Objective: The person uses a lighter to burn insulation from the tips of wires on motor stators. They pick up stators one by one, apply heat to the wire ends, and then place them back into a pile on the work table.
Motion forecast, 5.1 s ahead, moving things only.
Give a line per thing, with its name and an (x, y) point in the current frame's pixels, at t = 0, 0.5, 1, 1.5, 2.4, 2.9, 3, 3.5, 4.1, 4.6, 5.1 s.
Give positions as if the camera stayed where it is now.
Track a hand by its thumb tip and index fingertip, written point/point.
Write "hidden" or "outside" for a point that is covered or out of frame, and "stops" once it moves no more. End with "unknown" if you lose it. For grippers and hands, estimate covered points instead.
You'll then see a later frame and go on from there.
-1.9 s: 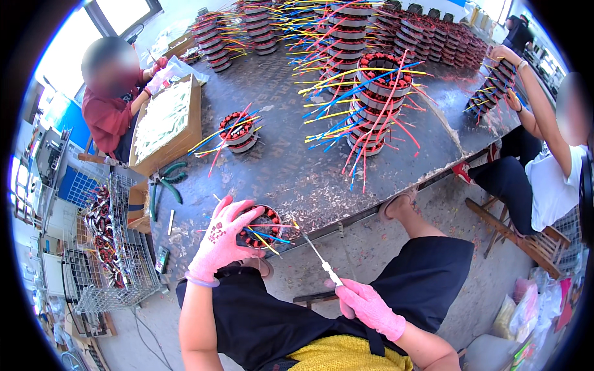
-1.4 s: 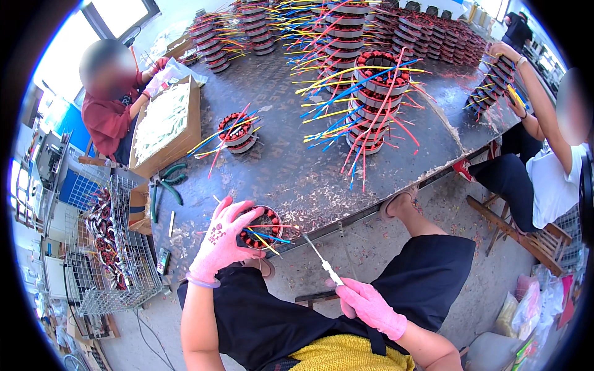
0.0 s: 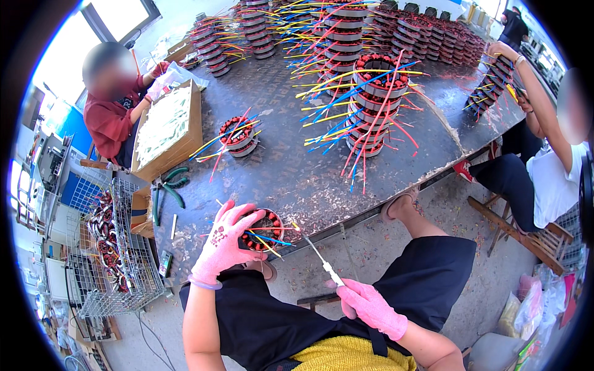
slim gas torch lighter: (334, 274) (340, 272) (395, 256) (403, 252) (438, 246) (372, 266) (355, 271) (345, 276) (339, 284) (342, 281) (338, 285)
motor stator with colored wires: (260, 231) (260, 232) (224, 128) (235, 126) stops
motor stator with colored wires: (381, 75) (381, 75) (381, 75) (381, 75) (372, 70) (257, 218) stops
left hand: (263, 257)/(262, 211) (264, 259)/(260, 214) (234, 147)/(211, 115) (246, 141)/(225, 112) (394, 96)/(356, 47) (276, 239)/(250, 191) (273, 242)/(250, 198) (262, 248)/(255, 199) (270, 246)/(255, 199) (290, 238)/(255, 193) (269, 246)/(256, 199)
right hand: (340, 289)/(326, 286) (346, 289)/(333, 283) (400, 269)/(397, 289) (408, 267)/(405, 287) (437, 260)/(433, 279) (379, 283)/(363, 277) (362, 287)/(347, 283) (351, 290)/(339, 289) (346, 295)/(335, 295) (347, 295)/(337, 292) (344, 298)/(334, 297)

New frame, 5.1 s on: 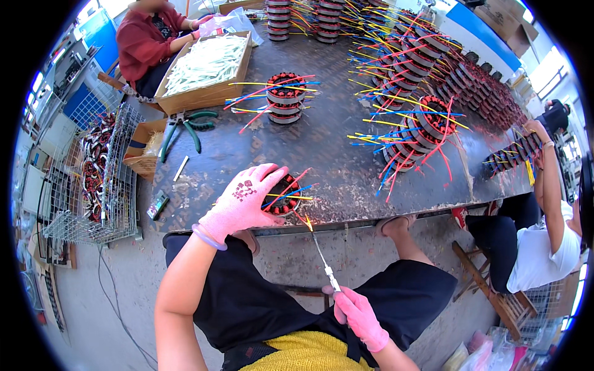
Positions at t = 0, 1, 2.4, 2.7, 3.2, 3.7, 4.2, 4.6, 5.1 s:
motor stator with colored wires: (279, 194) (276, 194) (271, 194) stops

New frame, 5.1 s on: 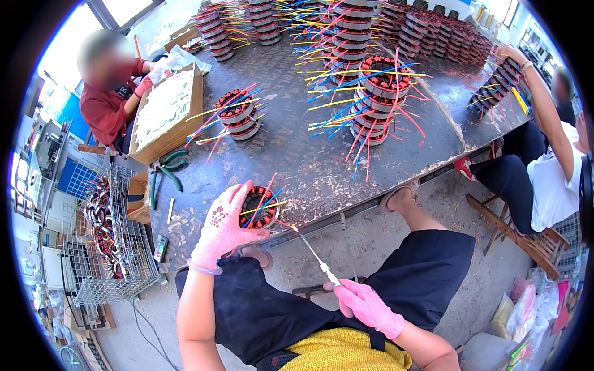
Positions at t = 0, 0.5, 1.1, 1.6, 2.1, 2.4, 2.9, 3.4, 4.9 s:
left hand: (264, 235)/(249, 182) (264, 234)/(249, 183) (264, 239)/(260, 186) stops

